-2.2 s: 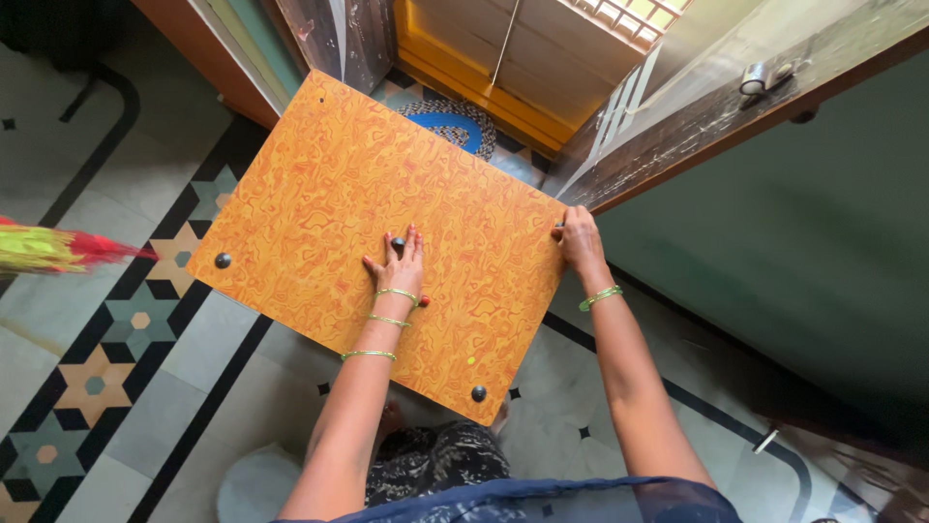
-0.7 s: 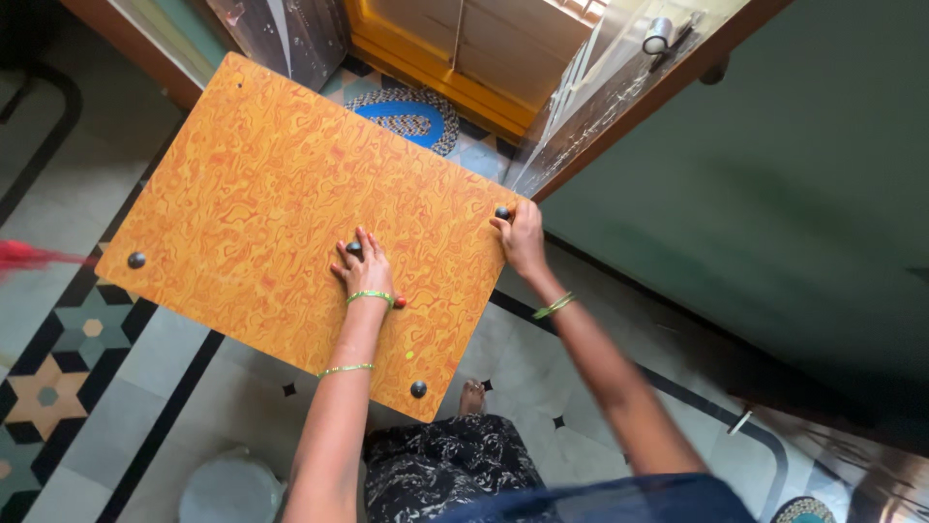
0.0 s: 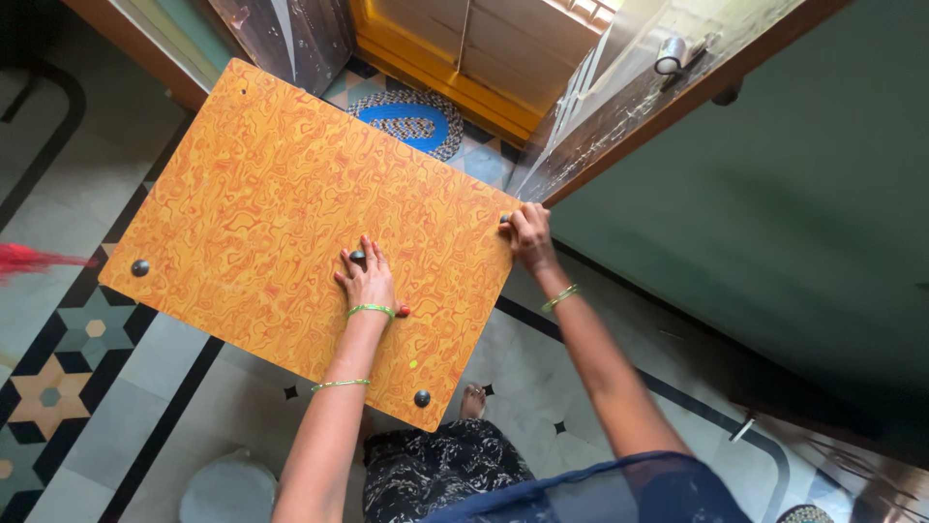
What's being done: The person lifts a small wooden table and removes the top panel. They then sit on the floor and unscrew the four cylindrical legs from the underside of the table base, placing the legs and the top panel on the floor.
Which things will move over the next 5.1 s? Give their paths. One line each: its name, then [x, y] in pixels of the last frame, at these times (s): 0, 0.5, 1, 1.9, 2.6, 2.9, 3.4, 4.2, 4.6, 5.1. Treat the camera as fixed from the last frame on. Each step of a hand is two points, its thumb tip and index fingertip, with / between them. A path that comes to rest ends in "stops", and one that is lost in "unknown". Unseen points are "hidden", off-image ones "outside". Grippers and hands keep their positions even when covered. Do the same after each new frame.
black round-headed knob bolt: [357, 256] [408, 246] hidden hidden hidden hidden hidden hidden hidden hidden
left hand: [408, 314]/[373, 242] [417, 305]/[423, 240] [445, 251]/[448, 250] [490, 236]/[503, 222] [504, 228]/[500, 221] [496, 223]/[503, 224] [513, 223]/[513, 217] [516, 218]/[515, 218] [506, 215]/[498, 212] [423, 242]/[398, 214]
right hand: [500, 226]/[511, 223] [477, 258]/[494, 229] [456, 279]/[449, 257] [519, 233]/[512, 251] [517, 234]/[509, 246] [519, 235]/[513, 250] [528, 230]/[519, 244] [522, 241]/[520, 241] [514, 235]/[514, 228] [495, 226]/[510, 215]

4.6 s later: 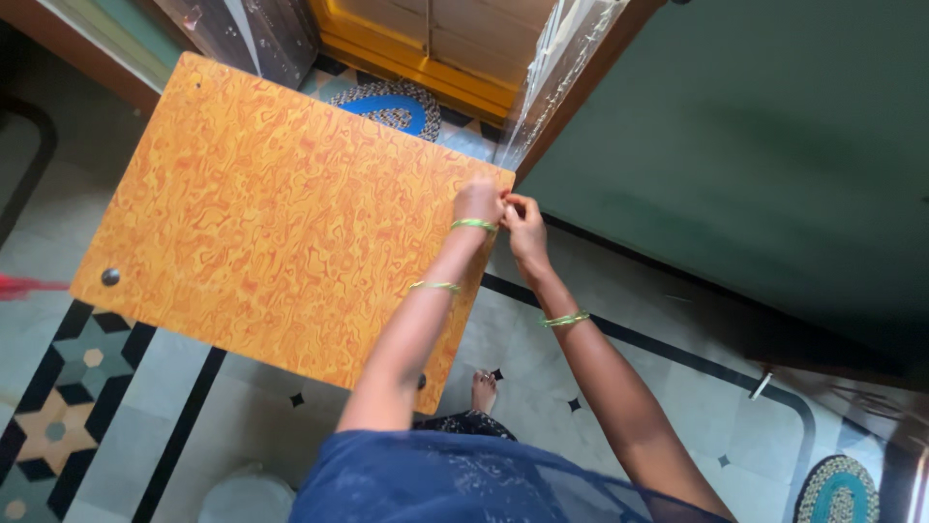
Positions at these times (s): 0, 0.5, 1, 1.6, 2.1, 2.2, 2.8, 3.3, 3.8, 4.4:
left hand: [499, 185]/[491, 183] [417, 222]/[388, 195] [398, 233]/[366, 203] [411, 253]/[371, 200] [409, 249]/[371, 200] [409, 249]/[372, 200] [411, 249]/[372, 199] stops
right hand: [508, 204]/[508, 197] [486, 195]/[501, 183] [490, 191]/[482, 185] [482, 193]/[486, 184] [475, 186]/[485, 175] [478, 189]/[486, 177] [477, 188]/[489, 178] [478, 191]/[480, 181] stops

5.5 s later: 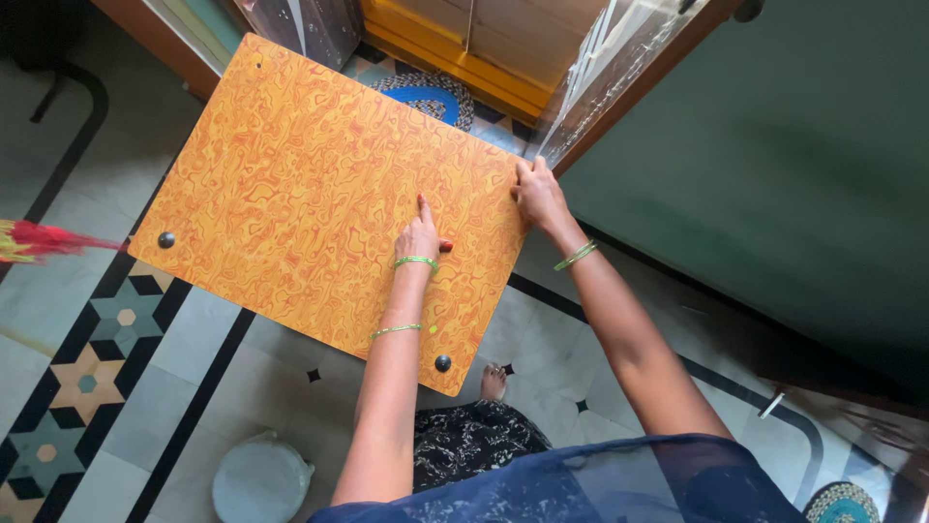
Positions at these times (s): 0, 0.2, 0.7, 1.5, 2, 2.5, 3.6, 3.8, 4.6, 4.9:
black round-headed knob bolt: hidden [519, 184] [537, 163] hidden hidden hidden hidden hidden hidden hidden
left hand: [451, 242]/[415, 194] [450, 242]/[416, 194] [450, 243]/[419, 197] [403, 253]/[409, 277] [384, 337]/[372, 309] [387, 347]/[385, 314] [383, 369]/[391, 323] [378, 365]/[396, 323] stops
right hand: [515, 188]/[522, 176] [514, 195]/[517, 180] [533, 171]/[530, 160] [418, 274]/[419, 265] [441, 352]/[457, 342] [449, 363]/[454, 354] [455, 369]/[455, 358] [465, 375]/[456, 367] [456, 372]/[459, 357] [456, 372]/[456, 362]

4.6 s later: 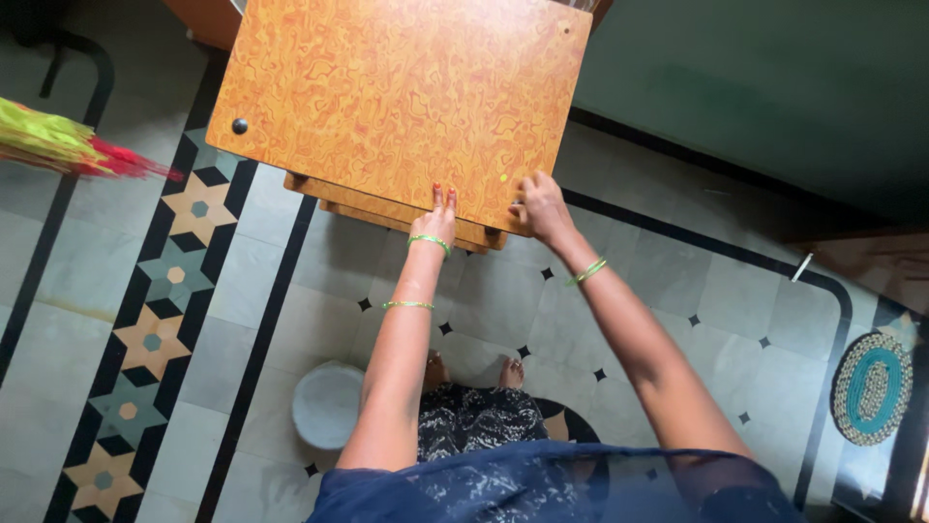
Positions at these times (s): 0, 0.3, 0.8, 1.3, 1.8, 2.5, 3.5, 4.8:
black round-headed knob bolt: hidden [516, 210] [515, 214] [523, 208] [519, 210] [518, 208] [551, 198] [357, 77]
left hand: [440, 230]/[450, 186] [438, 227]/[451, 186] [441, 232]/[451, 188] [440, 225]/[452, 190] [440, 226]/[452, 188] [440, 225]/[452, 188] [470, 229]/[457, 194] [257, 124]/[251, 129]
right hand: [517, 210]/[518, 193] [517, 209]/[516, 198] [517, 212]/[517, 195] [522, 211]/[524, 194] [518, 214]/[514, 197] [516, 216]/[518, 195] [556, 173]/[546, 183] [345, 41]/[347, 62]

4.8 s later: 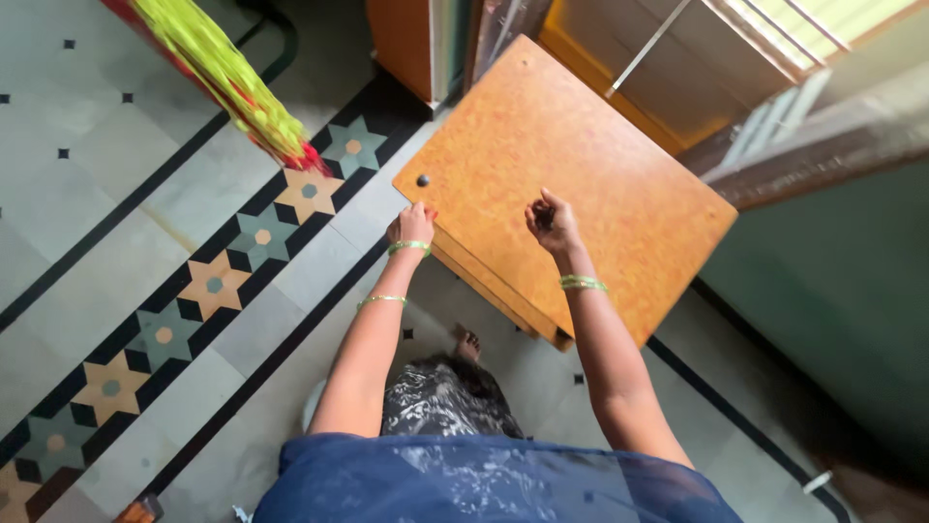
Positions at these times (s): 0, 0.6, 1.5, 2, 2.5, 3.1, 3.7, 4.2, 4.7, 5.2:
black round-headed knob bolt: [543, 216] [526, 202] [532, 202] [532, 205] [531, 208] [530, 204] stops
left hand: [435, 211]/[426, 212] [437, 190]/[438, 188] [446, 174]/[441, 168] [448, 176]/[449, 176] [445, 186]/[440, 174] [441, 169]/[440, 166] [438, 173]/[446, 170] [445, 175]/[433, 169] [435, 174]/[438, 171] [439, 178]/[434, 163]
right hand: [544, 185]/[538, 200] [529, 176]/[521, 189] [539, 180]/[529, 188] [541, 181]/[530, 190] [540, 184]/[530, 192] stops

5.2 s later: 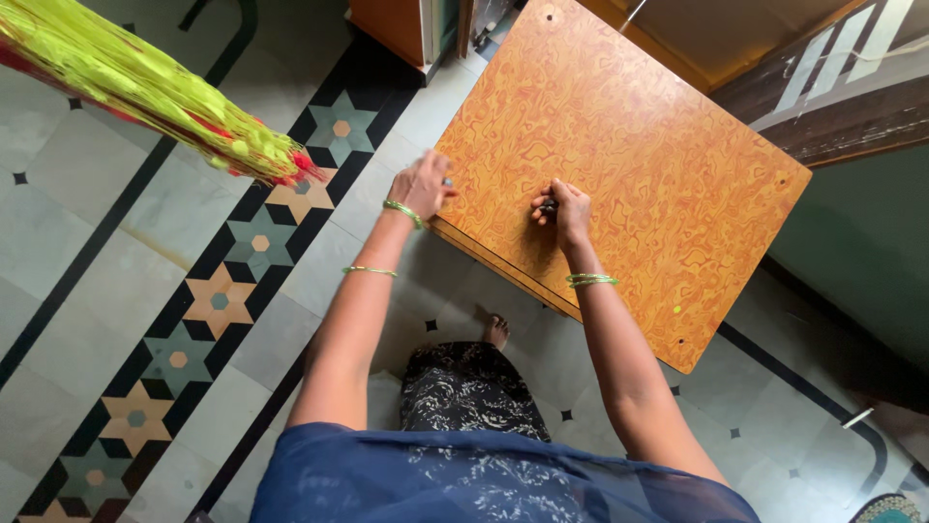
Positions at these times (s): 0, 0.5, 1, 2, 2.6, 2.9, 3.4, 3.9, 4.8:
black round-headed knob bolt: [549, 206] [550, 206] [548, 207] [546, 211] [545, 213] [547, 215] [544, 218] [541, 242] [581, 370]
left hand: [449, 188]/[441, 172] [458, 190]/[442, 175] [462, 175]/[454, 169] [445, 197]/[449, 181] [452, 201]/[451, 179] [449, 194]/[445, 177] [443, 202]/[448, 182] [455, 169]/[439, 173] [594, 383]/[598, 372]
right hand: [557, 178]/[547, 190] [557, 178]/[548, 190] [557, 180]/[547, 192] [555, 183]/[546, 195] [556, 187]/[546, 199] [557, 189]/[546, 201] [556, 194]/[544, 204] [558, 213]/[541, 223] [583, 339]/[572, 342]

